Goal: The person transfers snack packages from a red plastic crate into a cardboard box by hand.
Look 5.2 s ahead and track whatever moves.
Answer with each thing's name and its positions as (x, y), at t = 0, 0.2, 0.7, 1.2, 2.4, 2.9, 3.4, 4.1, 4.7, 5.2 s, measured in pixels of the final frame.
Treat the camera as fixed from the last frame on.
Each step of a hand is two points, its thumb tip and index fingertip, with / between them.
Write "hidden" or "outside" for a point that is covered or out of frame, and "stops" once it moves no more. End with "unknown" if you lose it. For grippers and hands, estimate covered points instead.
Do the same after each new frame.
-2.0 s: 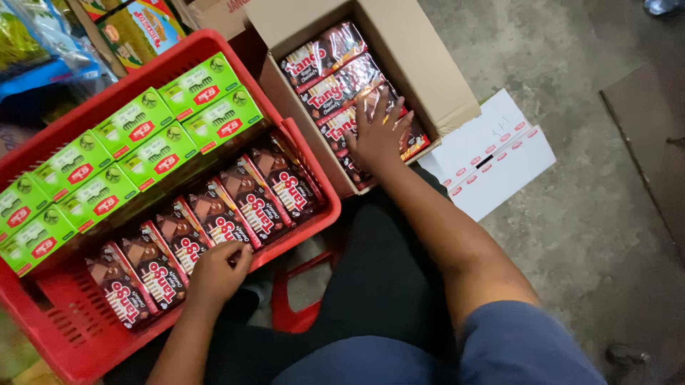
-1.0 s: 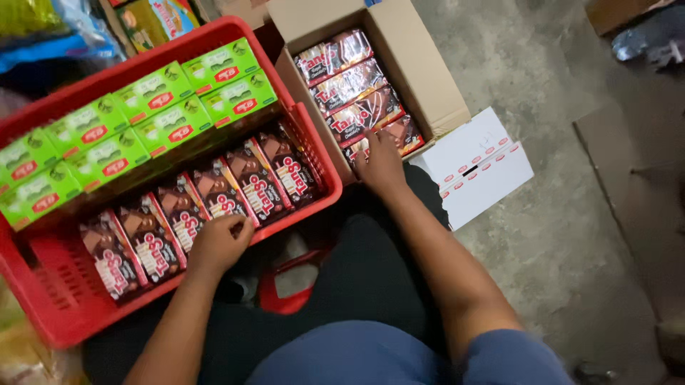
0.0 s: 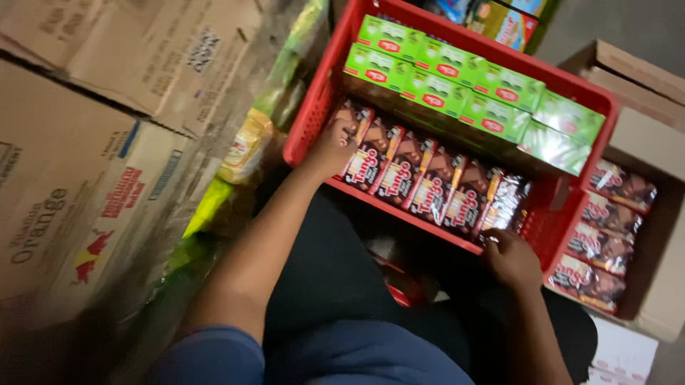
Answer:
dark Tango chocolate wafer pack: (349, 130) (348, 130) (350, 133) (348, 132) (551, 264) (656, 259) (625, 212) (614, 212) stops
left hand: (352, 140)/(350, 132) (345, 145)/(337, 126) (346, 152)/(333, 140) (344, 143)/(337, 126) (481, 241)/(482, 230) (485, 231)/(472, 231) (480, 228)/(472, 231) (483, 228)/(474, 231) stops
right hand: (490, 242)/(483, 236) (488, 243)/(483, 237) (488, 238)/(478, 235) (482, 243)/(475, 239) (578, 289)/(586, 271) (658, 267)/(675, 259) (626, 203)/(615, 194) (590, 209)/(611, 191) (600, 210)/(644, 210) (595, 221)/(640, 225)

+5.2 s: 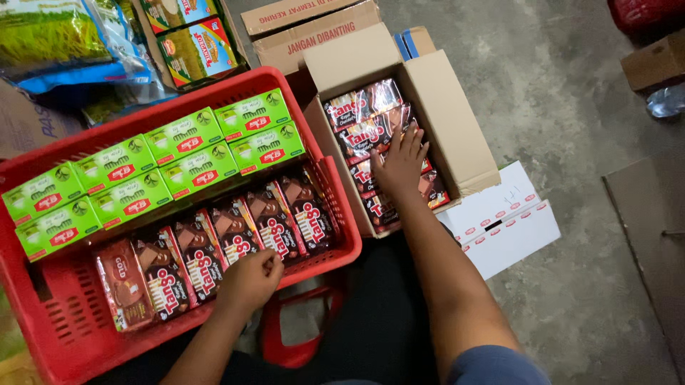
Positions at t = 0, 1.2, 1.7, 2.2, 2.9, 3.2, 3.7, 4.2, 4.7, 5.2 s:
dark Tango chocolate wafer pack: (162, 274) (162, 274) (162, 274) (160, 273) (114, 327) (220, 311) (358, 233) (400, 113) (365, 98) (368, 95)
left hand: (279, 261)/(278, 269) (130, 310)/(129, 309) (148, 313)/(148, 308) (154, 305)/(140, 301) (82, 355)/(57, 346) (187, 309)/(177, 293) (286, 259)/(282, 248) (295, 258)/(293, 260) (293, 255)/(285, 261) (293, 257)/(285, 265)
right hand: (370, 154)/(399, 127) (316, 247)/(314, 234) (325, 241)/(328, 234) (321, 241)/(325, 235) (267, 267)/(254, 260) (247, 357)/(213, 309) (378, 274)/(370, 225) (401, 134)/(396, 105) (380, 115)/(355, 79) (361, 121)/(354, 95)

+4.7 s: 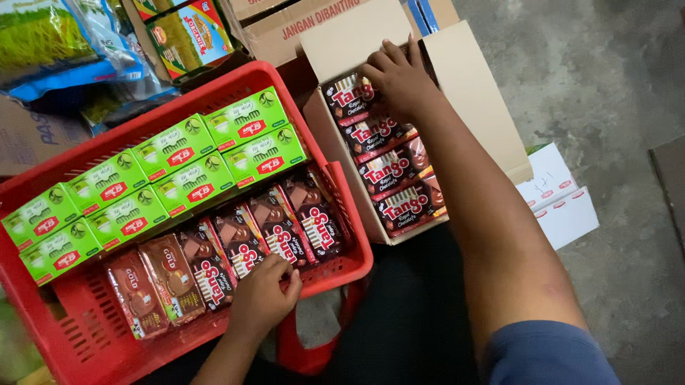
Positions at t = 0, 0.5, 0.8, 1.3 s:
right hand: (389, 109)/(359, 70) (368, 118)/(359, 88) (360, 133)/(368, 96) (360, 130)/(392, 91)

